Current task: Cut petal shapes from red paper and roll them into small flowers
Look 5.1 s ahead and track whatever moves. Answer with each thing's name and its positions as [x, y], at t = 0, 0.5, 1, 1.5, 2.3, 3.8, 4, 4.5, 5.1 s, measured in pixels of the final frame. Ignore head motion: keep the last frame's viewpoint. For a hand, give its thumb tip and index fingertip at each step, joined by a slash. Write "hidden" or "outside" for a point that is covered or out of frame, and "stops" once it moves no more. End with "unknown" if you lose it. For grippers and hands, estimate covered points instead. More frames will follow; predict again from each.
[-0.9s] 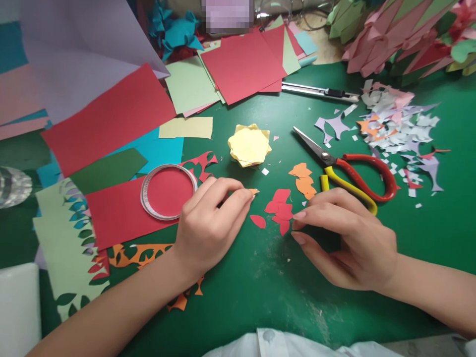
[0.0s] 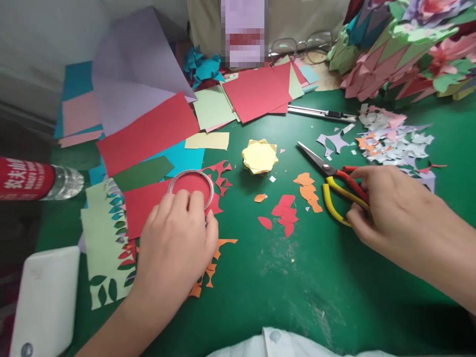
roll of thin white tape: [191, 191] [178, 181] [234, 239] [241, 241] [242, 241] [177, 214] [157, 211] [163, 211] [163, 211]
scissors with red and yellow handles: [341, 178] [352, 172] [329, 244] [313, 243] [308, 252] [361, 194] [354, 165] [349, 172] [363, 174]
left hand: [209, 211]/[204, 217] [194, 209]/[195, 206] [250, 264]/[242, 228] [247, 273]/[255, 256] [252, 268]/[263, 270] [193, 238]/[219, 231] [171, 223]/[193, 206] [228, 249]/[248, 248] [251, 262]/[265, 275]
right hand: [355, 200]/[351, 182] [359, 193]/[380, 197] [309, 255]/[326, 226] [311, 246]/[320, 225] [311, 253]/[323, 236] [349, 195]/[375, 191] [354, 176]/[369, 172] [344, 177]/[343, 173] [309, 196]/[306, 193]

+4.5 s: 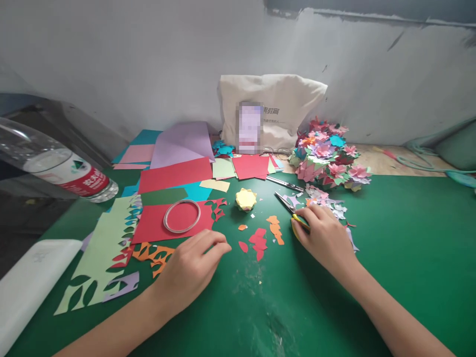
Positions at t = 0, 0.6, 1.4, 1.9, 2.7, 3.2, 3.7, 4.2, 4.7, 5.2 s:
left hand: [216, 249]/[229, 252] [230, 258]/[238, 268] [236, 260]/[238, 267] [236, 261]/[238, 267] [236, 261]/[238, 267] [236, 261]/[239, 266] [236, 262]/[239, 268] [236, 261]/[239, 268] [236, 261]/[239, 268] [240, 265]/[244, 269]
right hand: [296, 220]/[297, 219] [275, 230]/[274, 228] [275, 230]/[272, 231] [276, 230]/[273, 236] [282, 233]/[277, 235] [282, 235]/[282, 236] [280, 237]/[282, 241] [283, 235]/[283, 238] [287, 237]/[285, 240] [278, 241]/[280, 245]

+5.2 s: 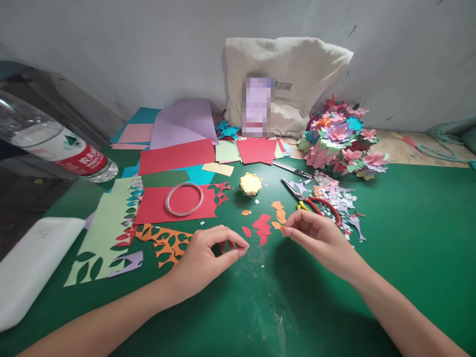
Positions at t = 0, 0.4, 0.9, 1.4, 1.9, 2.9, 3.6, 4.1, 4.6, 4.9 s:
small orange paper petal: [284, 231] [255, 262] [256, 259] [255, 254] [256, 253] [253, 257] stops
left hand: [243, 249]/[246, 253] [250, 257]/[252, 260] [250, 257]/[255, 256] [248, 254]/[257, 253] [249, 255]/[258, 253] [251, 252]/[249, 245] [251, 253]/[251, 263] [249, 260]/[252, 269] [246, 257]/[251, 269] [247, 257]/[252, 269]
right hand: [283, 227]/[285, 232] [251, 260]/[258, 261] [254, 257]/[259, 259] [254, 255]/[257, 257] [254, 252]/[257, 256] [252, 258]/[252, 263] [257, 254]/[258, 262] [258, 255]/[259, 264] [258, 259]/[255, 266] [258, 260]/[256, 268]

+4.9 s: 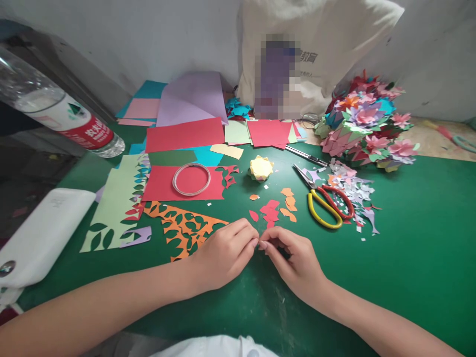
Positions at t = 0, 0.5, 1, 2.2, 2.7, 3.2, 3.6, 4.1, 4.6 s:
small orange paper petal: [260, 243] [259, 244] [257, 242] [261, 235] [265, 240] [265, 234] [264, 228] [270, 222] [272, 228]
left hand: [253, 240]/[257, 252] [253, 239]/[258, 251] [251, 239]/[252, 249] [258, 236]/[258, 248] [260, 244]/[263, 255] [257, 238]/[264, 248] [255, 239]/[265, 242] [258, 249]/[278, 234] [260, 257]/[276, 248]
right hand: [264, 244]/[261, 250] [264, 243]/[262, 250] [262, 243]/[261, 251] [290, 233]/[277, 239] [271, 246]/[268, 249] [333, 186]/[335, 190] [353, 181]/[348, 187] [280, 228]/[275, 228] [276, 228]/[275, 234]

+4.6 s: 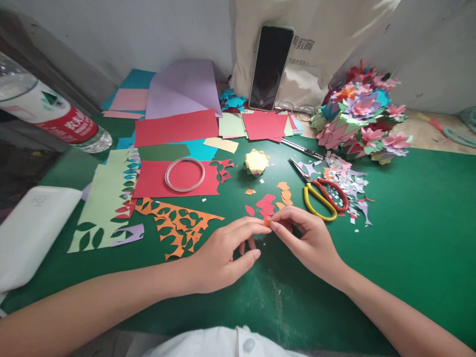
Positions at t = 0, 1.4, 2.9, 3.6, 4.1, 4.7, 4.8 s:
roll of thin white tape: [184, 174] [184, 174] [187, 173] [192, 153] [211, 168] [237, 198] [241, 204]
scissors with red and yellow handles: [315, 186] [315, 186] [315, 186] [315, 186] [321, 182] [303, 210] [294, 216]
small orange paper petal: [268, 223] [261, 235] stops
left hand: [255, 252]/[272, 242] [255, 234]/[254, 243] [202, 187]/[191, 183] [200, 176]/[203, 177] [216, 195]/[208, 175] [236, 221]/[243, 203] [238, 225]/[246, 210]
right hand: [272, 223]/[270, 228] [269, 237]/[269, 245] [269, 236]/[270, 244] [320, 196]/[324, 186] [326, 198]/[328, 193] [293, 220]/[309, 204] [290, 226]/[303, 208]

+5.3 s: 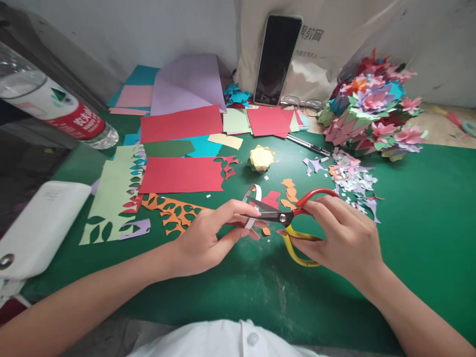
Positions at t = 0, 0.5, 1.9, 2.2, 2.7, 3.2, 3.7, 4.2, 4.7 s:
roll of thin white tape: [251, 207] [249, 206] [206, 168] [208, 172] stops
scissors with red and yellow handles: [292, 220] [290, 222] [320, 190] stops
small orange paper petal: [293, 209] [293, 209] [293, 209] [293, 209] [293, 207] [293, 209] [291, 212] [288, 214] [285, 218]
left hand: [247, 231]/[260, 219] [243, 229]/[257, 223] [206, 188]/[222, 177] [219, 191]/[225, 184] [237, 210]/[245, 213] [240, 214]/[247, 214] [242, 217]/[247, 216] [241, 217]/[247, 217] [247, 223]/[251, 225]
right hand: [289, 223]/[300, 210] [291, 223]/[306, 222] [321, 200]/[335, 203] [317, 198]/[325, 194] [296, 208]/[297, 206] [298, 209]/[297, 211] [301, 211]/[301, 215] [308, 213]/[304, 217] [294, 220]/[290, 216]

